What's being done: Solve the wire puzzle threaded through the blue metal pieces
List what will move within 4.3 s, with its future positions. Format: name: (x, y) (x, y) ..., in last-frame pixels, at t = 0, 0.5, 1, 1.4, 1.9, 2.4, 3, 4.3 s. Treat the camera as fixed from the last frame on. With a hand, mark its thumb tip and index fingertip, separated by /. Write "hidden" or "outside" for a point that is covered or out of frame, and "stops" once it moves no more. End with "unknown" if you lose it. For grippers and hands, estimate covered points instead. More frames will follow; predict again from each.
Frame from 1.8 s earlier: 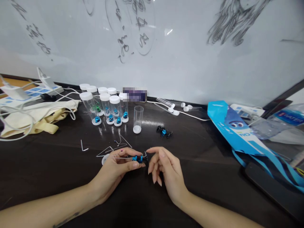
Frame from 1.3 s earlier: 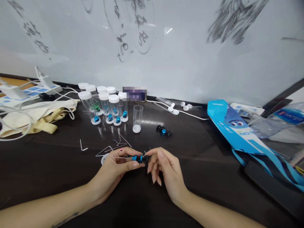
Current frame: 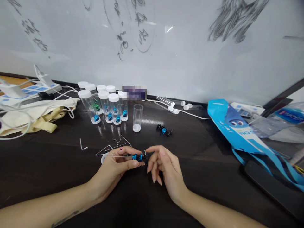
right hand: (159, 147)/(146, 153) (160, 148)/(147, 153) (160, 148)/(148, 152) (160, 148)/(147, 154) (160, 148)/(147, 154) (160, 148)/(147, 154) (160, 147)/(147, 155) (145, 156)/(145, 169)

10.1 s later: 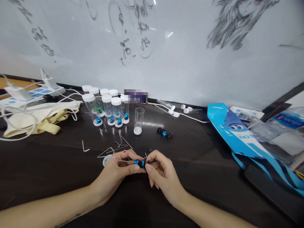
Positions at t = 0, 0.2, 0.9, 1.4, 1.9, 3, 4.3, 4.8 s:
right hand: (144, 163)/(148, 168) (146, 159)/(149, 173) (146, 158)/(149, 173) (145, 165)/(148, 164) (145, 163)/(146, 166) (147, 159)/(146, 163) (152, 153)/(146, 159) (150, 155)/(145, 158)

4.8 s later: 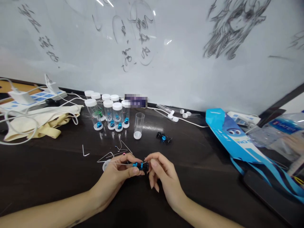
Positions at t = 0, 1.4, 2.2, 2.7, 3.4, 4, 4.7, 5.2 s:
left hand: (141, 170)/(139, 163) (144, 173)/(141, 168) stops
right hand: (150, 159)/(145, 163) (146, 163)/(148, 179) (143, 169)/(146, 173) (147, 164)/(145, 182) (144, 169)/(145, 180) (144, 169)/(146, 182) (146, 166)/(144, 176) (147, 166)/(145, 171)

